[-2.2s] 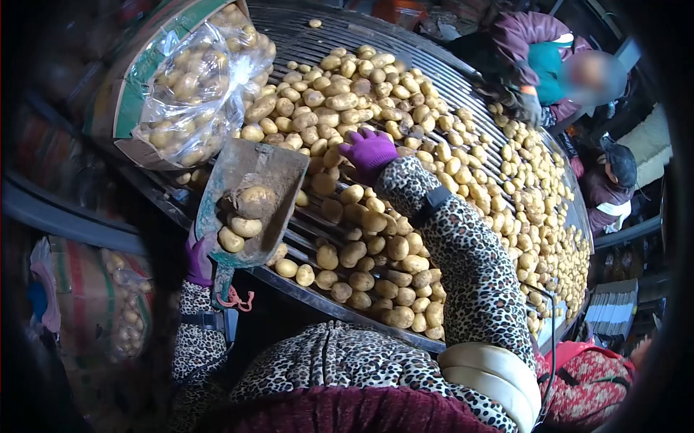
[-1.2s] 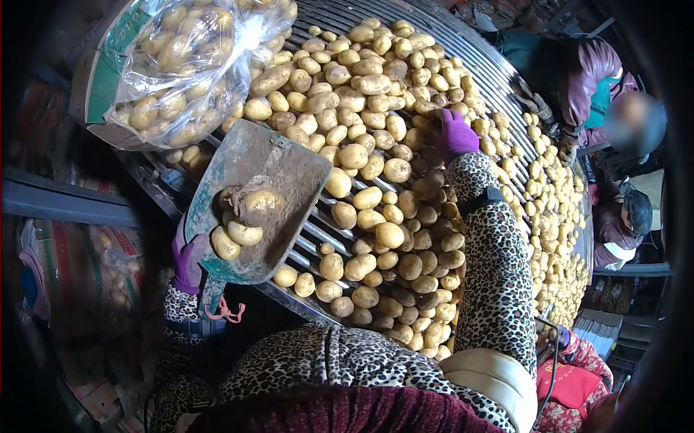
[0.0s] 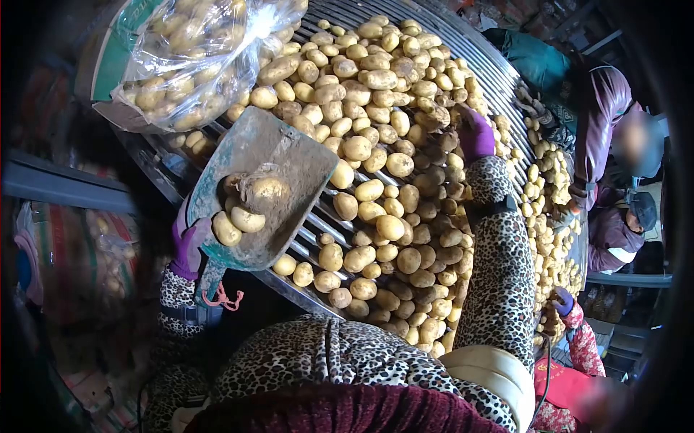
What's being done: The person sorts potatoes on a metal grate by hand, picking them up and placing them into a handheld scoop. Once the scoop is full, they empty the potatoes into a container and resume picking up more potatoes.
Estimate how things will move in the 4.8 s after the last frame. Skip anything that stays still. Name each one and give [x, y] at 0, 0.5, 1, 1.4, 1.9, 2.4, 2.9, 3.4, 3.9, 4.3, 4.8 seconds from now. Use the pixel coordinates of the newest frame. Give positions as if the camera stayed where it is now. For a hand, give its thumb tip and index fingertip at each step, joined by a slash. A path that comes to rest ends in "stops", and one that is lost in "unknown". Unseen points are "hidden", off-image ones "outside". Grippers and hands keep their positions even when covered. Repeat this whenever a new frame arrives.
brown oval potato: hidden hidden hidden hidden hidden hidden hidden [479, 103] [247, 188] [245, 187] [239, 183]
right hand: [457, 119]/[457, 104] [294, 201]/[273, 150] [406, 115]/[415, 88] [395, 216]/[381, 185] [426, 153]/[423, 144] [447, 129]/[446, 111] [435, 117]/[436, 108] [473, 100]/[476, 88] [348, 182]/[339, 134] [355, 108]/[348, 70] [416, 130]/[421, 107]

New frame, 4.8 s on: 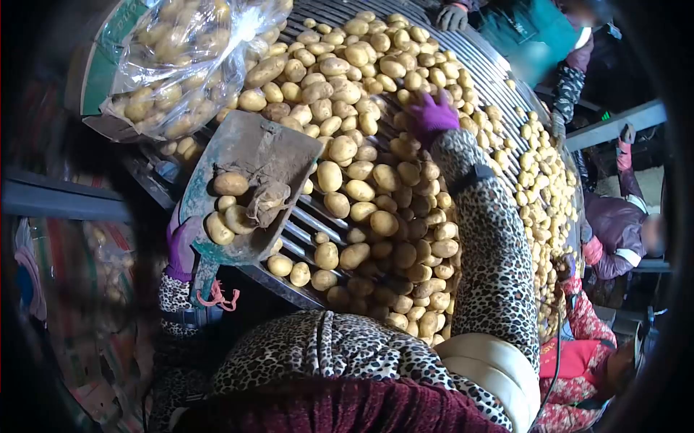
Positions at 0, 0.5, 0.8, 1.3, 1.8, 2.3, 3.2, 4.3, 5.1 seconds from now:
green metal scoop: [248, 189] [244, 182] [239, 168] [238, 163] [258, 187] [315, 210] [317, 211] [314, 210] [317, 216]
brown oval potato: [230, 184] [228, 180] [225, 170] [224, 167] [245, 188] [298, 204] [300, 209] [296, 204] [305, 212]
left hand: [191, 218]/[196, 194] [194, 209]/[195, 186] [183, 204]/[183, 183] [188, 199]/[188, 179] [219, 228]/[225, 204] [259, 241]/[263, 210] [262, 244]/[260, 211] [257, 245]/[263, 210] [264, 248]/[275, 220]
right hand: [403, 123]/[407, 100] [443, 212]/[445, 184] [439, 226]/[445, 207] unknown

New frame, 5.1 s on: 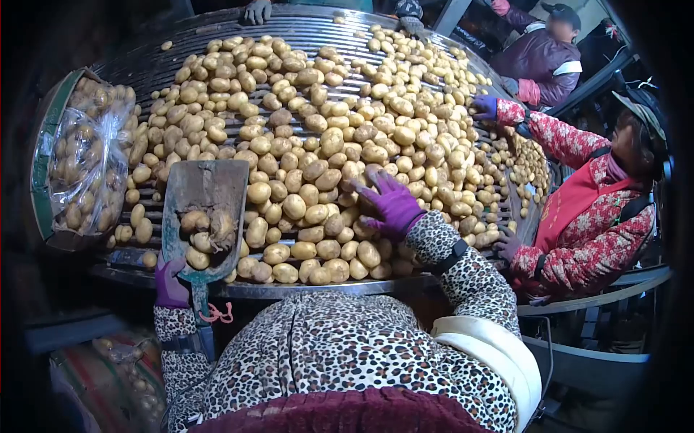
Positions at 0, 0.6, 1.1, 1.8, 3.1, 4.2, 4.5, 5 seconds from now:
green metal scoop: [205, 219] [219, 198] [219, 199] [220, 203] [215, 209] [198, 211] stops
brown oval potato: [194, 221] [206, 204] [205, 203] [205, 209] [203, 214] [184, 217] stops
blemished yellow potato: hidden hidden hidden [325, 192] [223, 193] [195, 195] stops
smooth yellow potato: hidden hidden hidden hidden hidden [258, 244] [261, 247] [323, 209]
left hand: [179, 262]/[179, 239] [195, 246]/[197, 228] [198, 244]/[198, 223] [201, 247]/[198, 226] [196, 249]/[192, 230] [181, 251]/[176, 231] [179, 254]/[176, 234] [180, 255]/[177, 237]
right hand: [363, 220]/[354, 181] [339, 216]/[325, 187] [404, 149]/[400, 127] [330, 205]/[321, 194] [250, 182]/[246, 158] [267, 254]/[262, 245] [273, 269]/[267, 251] [341, 207]/[321, 195]

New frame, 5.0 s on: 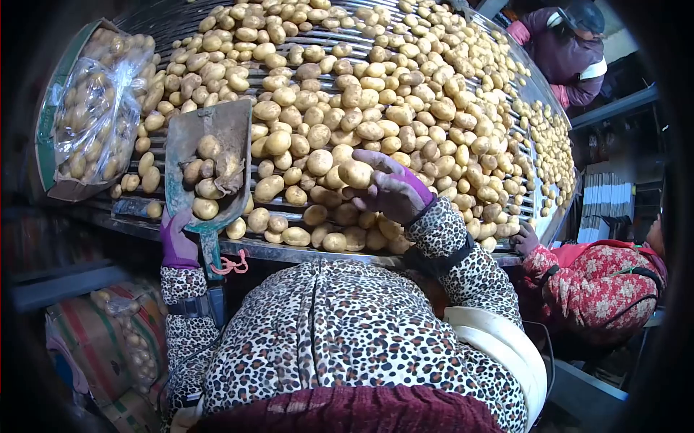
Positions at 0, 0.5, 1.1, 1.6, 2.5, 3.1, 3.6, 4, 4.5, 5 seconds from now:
dark brown oblong potato: hidden hidden hidden hidden hidden hidden [395, 70] [228, 128] [233, 136] [234, 137]
right hand: [378, 174]/[354, 159] [414, 173]/[397, 168] [433, 140]/[445, 115] [416, 218]/[419, 177] [434, 165]/[438, 135] [451, 77]/[454, 66] [381, 74]/[380, 59] [314, 115]/[310, 79] [418, 149]/[408, 113] [350, 160]/[335, 130]

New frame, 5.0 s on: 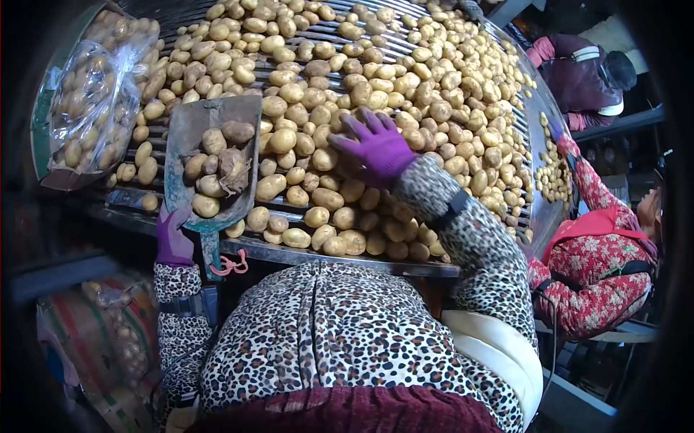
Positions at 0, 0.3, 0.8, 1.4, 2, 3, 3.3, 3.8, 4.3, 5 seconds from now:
green metal scoop: [214, 162] [211, 163] [212, 162] [213, 161] [212, 155] [332, 162] stops
brown oval potato: [195, 167] [195, 166] [194, 167] [195, 166] [195, 163] [314, 158] stops
blemished yellow potato: [214, 142] [212, 140] [213, 141] [215, 141] [215, 140] [341, 148] stops
dark brown oblong potato: [237, 132] [235, 130] [237, 131] [239, 132] [240, 131] [370, 156] stops
left hand: [182, 209]/[182, 187] [184, 208]/[182, 184] [183, 210]/[181, 187] [183, 209]/[185, 190] [179, 208]/[184, 190] [286, 197]/[291, 182] [220, 184]/[231, 163] [219, 140]/[195, 117] [220, 75]/[193, 63] [210, 41]/[205, 24]
right hand: [352, 162]/[339, 132] [396, 109]/[399, 79] [330, 144]/[319, 114] [444, 175]/[453, 132] [430, 242]/[435, 201] [428, 173]/[447, 134] [430, 169]/[448, 135] [431, 171]/[452, 138] stops

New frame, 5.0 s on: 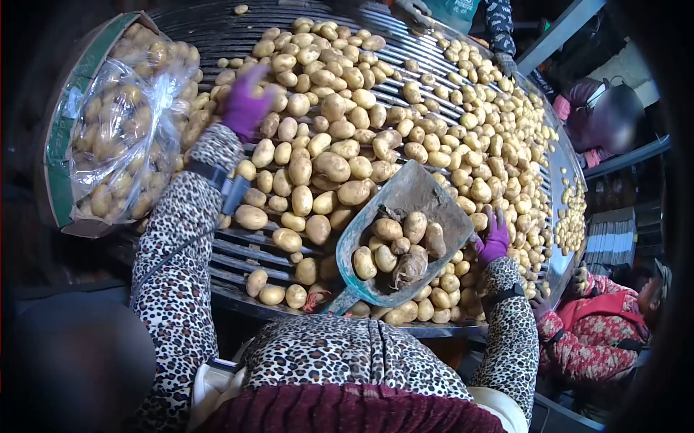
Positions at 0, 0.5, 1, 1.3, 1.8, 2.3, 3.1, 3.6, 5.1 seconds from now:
long yellow potato: hidden hidden hidden [238, 100] [284, 133] hidden hidden hidden hidden
left hand: [275, 90]/[268, 66] [269, 167]/[271, 141] [236, 108]/[246, 85] [241, 110]/[246, 90] [285, 147]/[287, 123] [252, 138]/[241, 117] [292, 90]/[272, 68] [399, 133]/[397, 101] [354, 255]/[365, 242]

